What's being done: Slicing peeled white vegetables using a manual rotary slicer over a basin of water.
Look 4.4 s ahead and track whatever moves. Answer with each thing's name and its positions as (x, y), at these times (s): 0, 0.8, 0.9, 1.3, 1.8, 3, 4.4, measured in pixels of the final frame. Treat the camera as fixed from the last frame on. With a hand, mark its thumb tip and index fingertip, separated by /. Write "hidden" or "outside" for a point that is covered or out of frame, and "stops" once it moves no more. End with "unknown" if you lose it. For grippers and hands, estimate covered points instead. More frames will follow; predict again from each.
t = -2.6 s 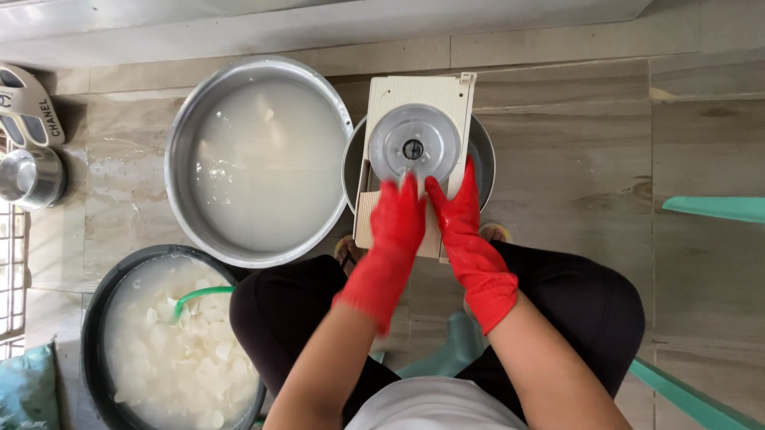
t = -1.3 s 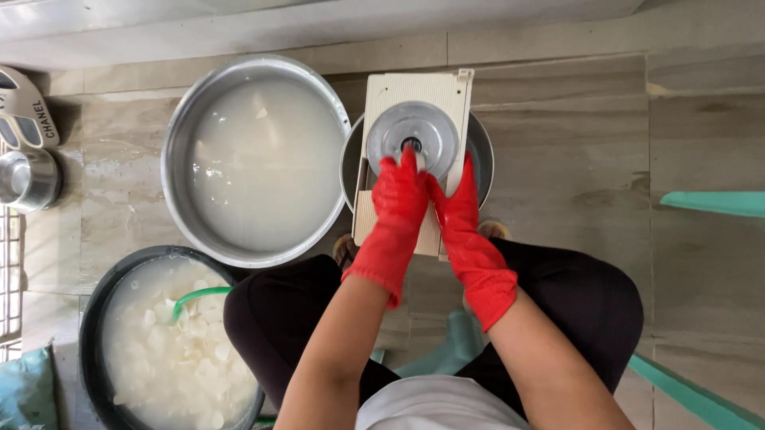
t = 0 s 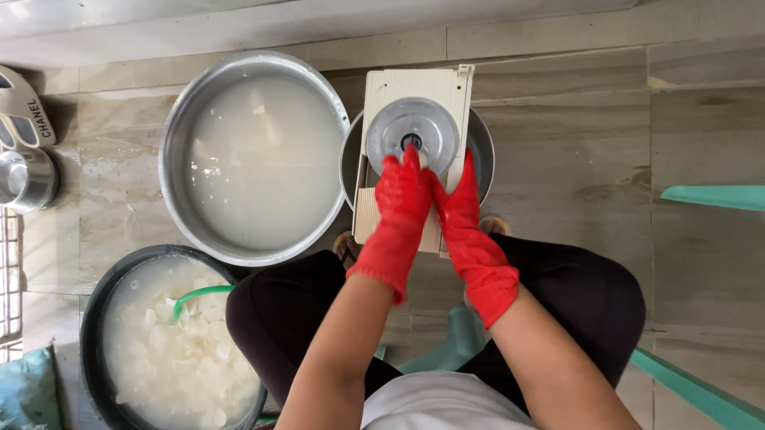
left hand: (425, 171)/(410, 151) (425, 134)/(423, 118) (424, 150)/(425, 133) (401, 159)/(405, 144) (411, 150)/(414, 136) (409, 167)/(414, 155) (405, 172)/(411, 157)

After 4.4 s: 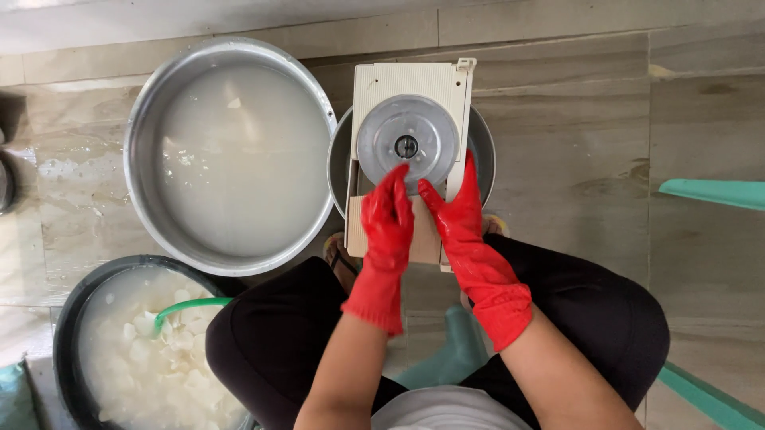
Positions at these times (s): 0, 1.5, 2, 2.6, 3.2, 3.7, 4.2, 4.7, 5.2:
left hand: (398, 182)/(404, 166) (401, 178)/(408, 162) (398, 168)/(403, 152) (395, 139)/(400, 122) (399, 160)/(402, 145) (401, 173)/(404, 158) (400, 129)/(397, 105) (388, 184)/(383, 158) (388, 179)/(385, 151)

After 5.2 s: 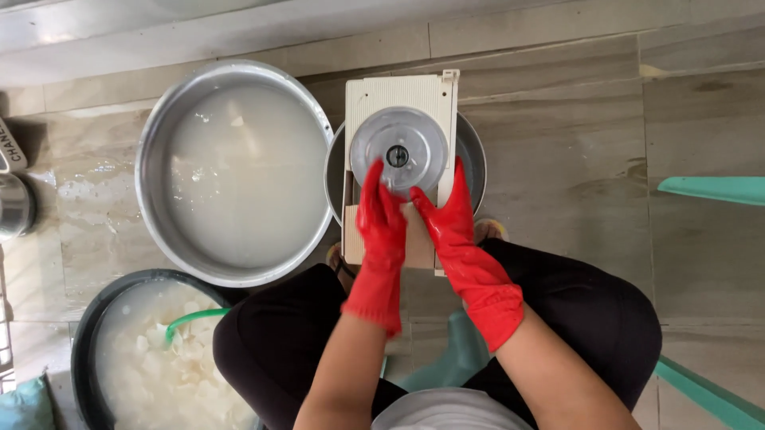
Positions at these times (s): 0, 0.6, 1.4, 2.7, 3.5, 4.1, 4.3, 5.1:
left hand: (380, 188)/(375, 162) (385, 142)/(376, 118) (385, 176)/(378, 151) (391, 191)/(384, 168) (374, 139)/(374, 115) (403, 174)/(389, 150) (393, 154)/(379, 133) (399, 148)/(376, 125)

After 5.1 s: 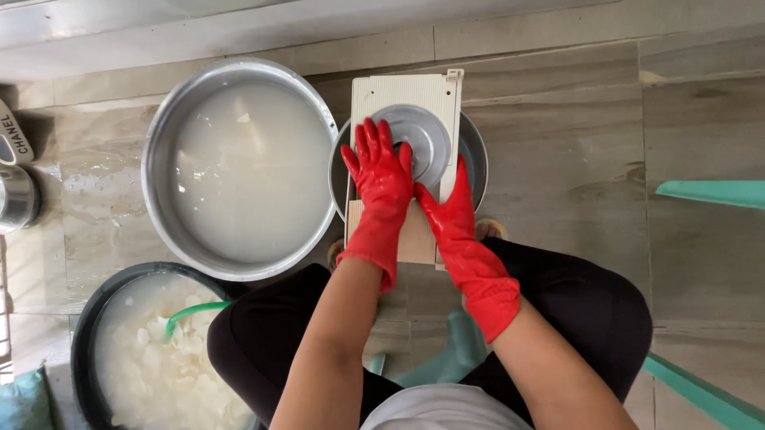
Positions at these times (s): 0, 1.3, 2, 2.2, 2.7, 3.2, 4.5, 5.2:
left hand: (404, 145)/(382, 123) (406, 151)/(387, 130) (415, 183)/(393, 159) (414, 157)/(392, 135) (408, 146)/(386, 123) (410, 147)/(389, 123) (411, 169)/(391, 139) (417, 178)/(398, 146)
right hand: (411, 182)/(457, 151) (416, 182)/(459, 153) (415, 186)/(460, 155) (414, 184)/(459, 153) (412, 183)/(458, 153) (414, 186)/(460, 157) (416, 227)/(425, 188) (416, 229)/(423, 189)

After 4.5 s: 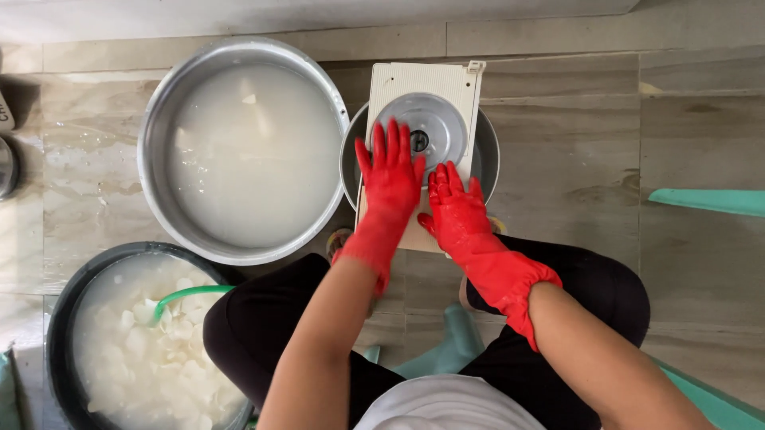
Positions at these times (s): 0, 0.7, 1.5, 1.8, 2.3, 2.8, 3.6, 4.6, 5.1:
long peeled white root vegetable: hidden hidden hidden hidden hidden hidden hidden (285, 165) (293, 181)
left hand: (422, 156)/(404, 127) (427, 166)/(410, 134) (396, 143)/(400, 112) (421, 142)/(395, 118) (431, 238)/(425, 202) (373, 224)/(383, 210) (289, 171)/(277, 165) (287, 161)/(300, 178) (300, 184)/(296, 199)
right hand: (421, 217)/(432, 179) (421, 218)/(430, 179) (420, 219)/(429, 180) (418, 218)/(429, 177) (428, 214)/(433, 174) (439, 205)/(447, 171) (429, 219)/(440, 179) (416, 203)/(426, 165) (412, 201)/(421, 167)

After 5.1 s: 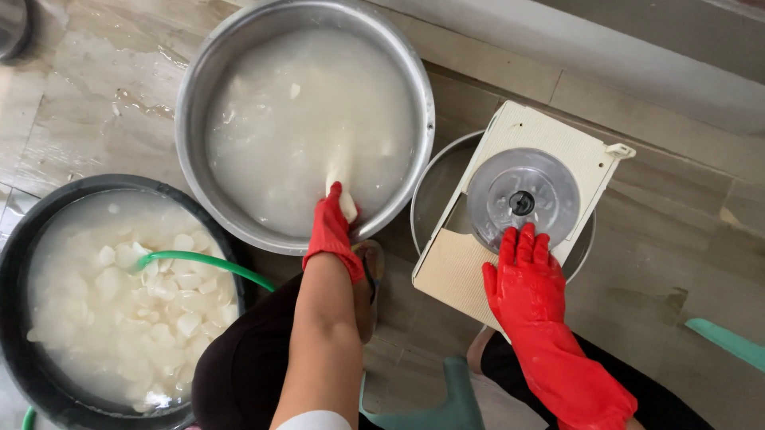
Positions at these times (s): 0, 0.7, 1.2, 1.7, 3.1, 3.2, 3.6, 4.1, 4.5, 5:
long peeled white root vegetable: (341, 173) (366, 144) (525, 216) (520, 268) (500, 297) (501, 289) (497, 294) (501, 285) (492, 308) (499, 300)
left hand: (350, 181)/(334, 191) (375, 190)/(370, 184) (457, 266)/(444, 215) (522, 351)/(497, 293) (478, 355)/(466, 302) (480, 345)/(464, 291) (480, 345)/(458, 298) (486, 336)/(463, 289) (474, 358)/(455, 311) (484, 352)/(460, 302)
right hand: (488, 264)/(511, 231) (484, 269)/(507, 232) (632, 207)/(641, 169) (583, 207)/(582, 186) (526, 250)/(556, 232) (527, 249)/(558, 233) (528, 243)/(562, 233) stops

